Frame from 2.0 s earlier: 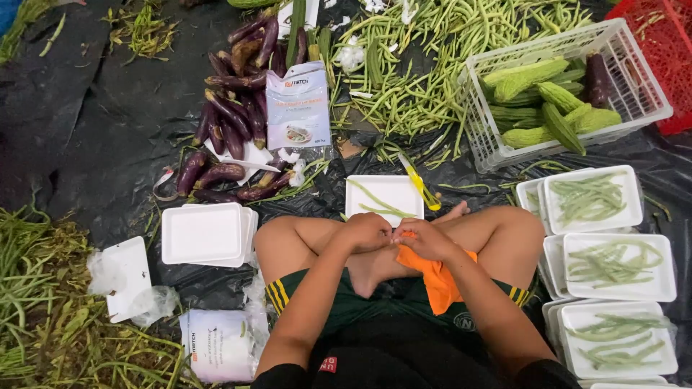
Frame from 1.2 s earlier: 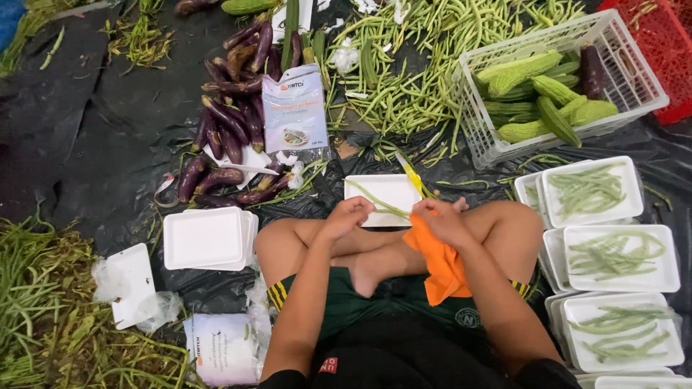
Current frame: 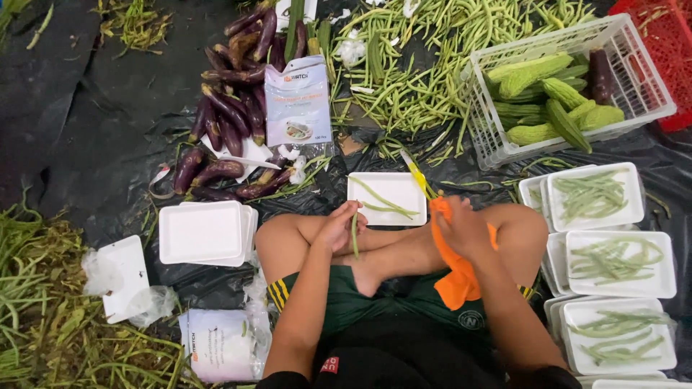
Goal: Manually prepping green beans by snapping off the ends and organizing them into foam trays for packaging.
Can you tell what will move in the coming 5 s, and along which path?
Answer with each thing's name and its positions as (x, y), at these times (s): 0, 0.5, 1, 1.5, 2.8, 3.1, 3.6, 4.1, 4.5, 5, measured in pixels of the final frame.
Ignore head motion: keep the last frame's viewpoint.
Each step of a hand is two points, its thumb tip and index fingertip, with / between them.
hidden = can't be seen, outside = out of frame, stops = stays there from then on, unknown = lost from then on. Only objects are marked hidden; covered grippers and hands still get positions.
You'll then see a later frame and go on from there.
orange cloth: (458, 265) (407, 258) (400, 283) (409, 263) (389, 279) stops
green bean: (355, 232) (354, 223) (351, 230) (344, 230) (356, 224) (358, 220) (353, 223) (353, 214) stops
left hand: (355, 203)/(359, 205) (362, 208)/(362, 212) (347, 198)/(353, 201) (334, 195)/(340, 200) (358, 205)/(362, 201) (364, 209)/(373, 210) (350, 204)/(361, 212) stops
right hand: (438, 217)/(448, 208) (353, 239)/(359, 222) (361, 269)/(361, 264) (365, 266)/(362, 252) (366, 245)/(365, 246) stops

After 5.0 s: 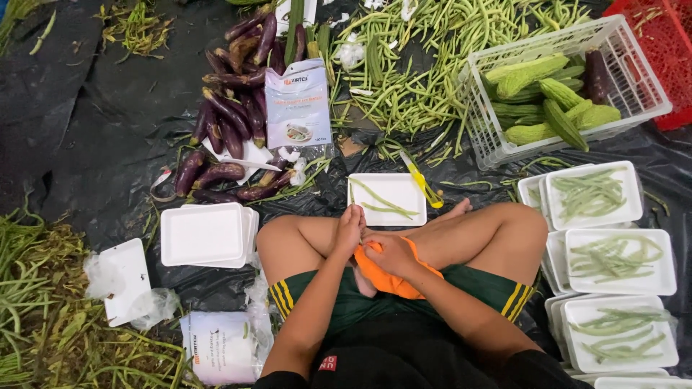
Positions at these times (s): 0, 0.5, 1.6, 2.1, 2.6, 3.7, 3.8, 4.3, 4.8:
orange cloth: (391, 279) (391, 280) (391, 280) (390, 279) (391, 279) (405, 266) (405, 267) (416, 268) (493, 254)
left hand: (352, 204)/(362, 216) (352, 204)/(362, 216) (353, 205)/(362, 218) (353, 206)/(363, 219) (357, 206)/(365, 220) (373, 220)/(373, 210) (373, 220)/(372, 210) (377, 228)/(378, 217) (373, 220)/(369, 199)
right hand: (365, 249)/(363, 246) (365, 249)/(362, 245) (364, 249)/(364, 247) (364, 248)/(363, 248) (361, 248)/(360, 246) (384, 227)/(383, 223) (384, 230)/(384, 226) (387, 234)/(392, 236) (467, 212)/(472, 209)

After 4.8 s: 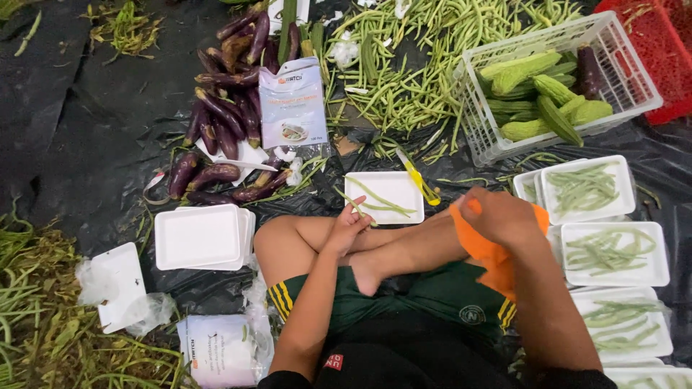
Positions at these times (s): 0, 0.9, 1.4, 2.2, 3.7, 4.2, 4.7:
orange cloth: (490, 251) (429, 250) (429, 252) (426, 251) (420, 258) (410, 267) (410, 266)
left hand: (370, 219)/(365, 198) (373, 225)/(369, 221) (363, 217)/(363, 217) (374, 224)/(369, 220) (359, 210)/(359, 206) (357, 214)/(354, 208) (356, 215)/(351, 208)
right hand: (464, 209)/(468, 206) (381, 244)/(382, 219) (374, 238)/(384, 230) (376, 235)/(383, 224) (375, 243)/(380, 230) (378, 231)/(389, 234) (379, 231)/(392, 236)

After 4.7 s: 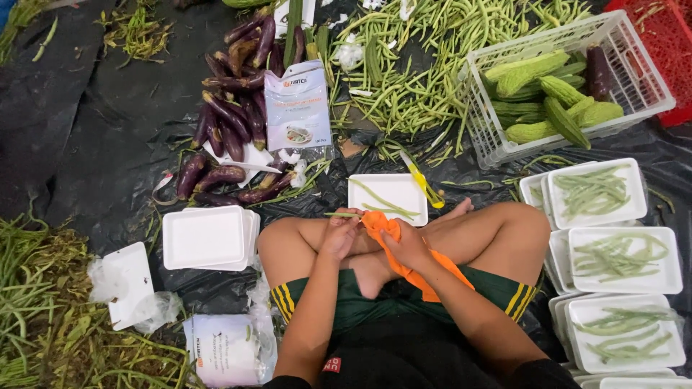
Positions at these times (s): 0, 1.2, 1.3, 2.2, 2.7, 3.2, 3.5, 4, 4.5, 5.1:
orange cloth: (411, 268) (408, 268) (408, 267) (412, 246) (411, 251) (418, 239) (409, 240) (408, 249) (409, 247) (417, 237)
green bean: (347, 215) (351, 210) (355, 207) (376, 211) (388, 234) (377, 237) (364, 226) (385, 246) (386, 244) (357, 225)
left hand: (358, 217)/(353, 210) (367, 218)/(366, 211) (373, 222)/(372, 215) (379, 221)/(382, 221) (396, 237)/(395, 234) (369, 254)/(372, 256) (363, 230)/(368, 232) (389, 238)/(389, 242) (387, 249)/(385, 253) (361, 231)/(365, 233)
right hand: (381, 232)/(393, 238) (380, 234)/(385, 223) (382, 231)/(386, 222) (410, 208)/(412, 210) (405, 211)/(402, 221) (432, 194)/(429, 203) (409, 202)/(404, 213) (398, 211)/(398, 219) (401, 213)/(401, 218) (421, 199)/(413, 206)

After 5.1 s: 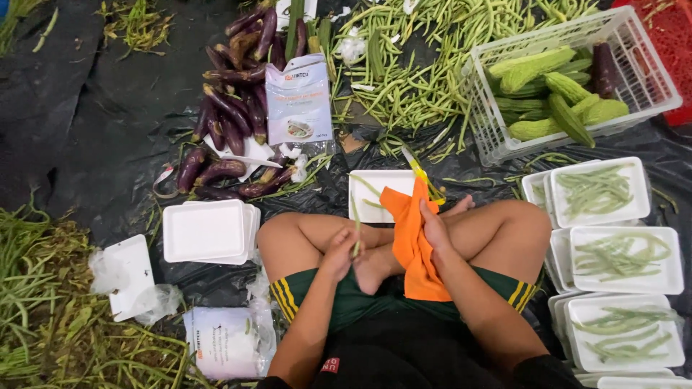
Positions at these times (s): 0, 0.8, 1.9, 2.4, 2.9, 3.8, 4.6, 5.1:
orange cloth: (415, 238) (416, 245) (415, 245) (412, 244) (410, 246) (405, 258) stops
green bean: (356, 225) (402, 237) (400, 237) (398, 238) (395, 241) (370, 214) (357, 211) (351, 204)
left hand: (360, 231)/(363, 233) (305, 340)/(298, 348) unknown
right hand: (420, 200)/(413, 206) (411, 208)/(403, 214) (404, 205)/(403, 213) (403, 206)/(401, 214) (401, 208)/(398, 218) (381, 228)/(382, 229) (374, 234)/(375, 233) (372, 234)/(376, 233)

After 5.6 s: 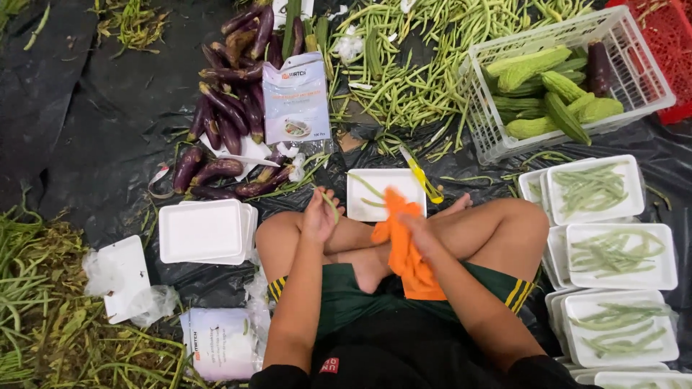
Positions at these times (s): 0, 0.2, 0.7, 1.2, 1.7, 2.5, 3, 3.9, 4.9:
orange cloth: (407, 246) (410, 239) (398, 260) (398, 262) (411, 242) (411, 240) (408, 255) (406, 253) (397, 262)
green bean: (328, 202) (360, 216) (348, 206) (349, 200) (370, 228) (351, 218) (386, 235) hidden hidden
left hand: (320, 191)/(326, 191) (351, 203)/(353, 202) (356, 210)/(357, 208) (365, 216)/(366, 211) (374, 214)/(378, 213) (356, 224)/(363, 225) (391, 230)/(390, 246) (388, 237)/(389, 238) (360, 217)/(365, 216)
right hand: (396, 212)/(401, 216) (416, 203)/(438, 199) (372, 234)/(374, 225) (373, 232)/(376, 225) (406, 206)/(407, 208) (416, 202)/(404, 206) (395, 212)/(392, 221) (389, 219)/(389, 213) (364, 232)/(368, 225)

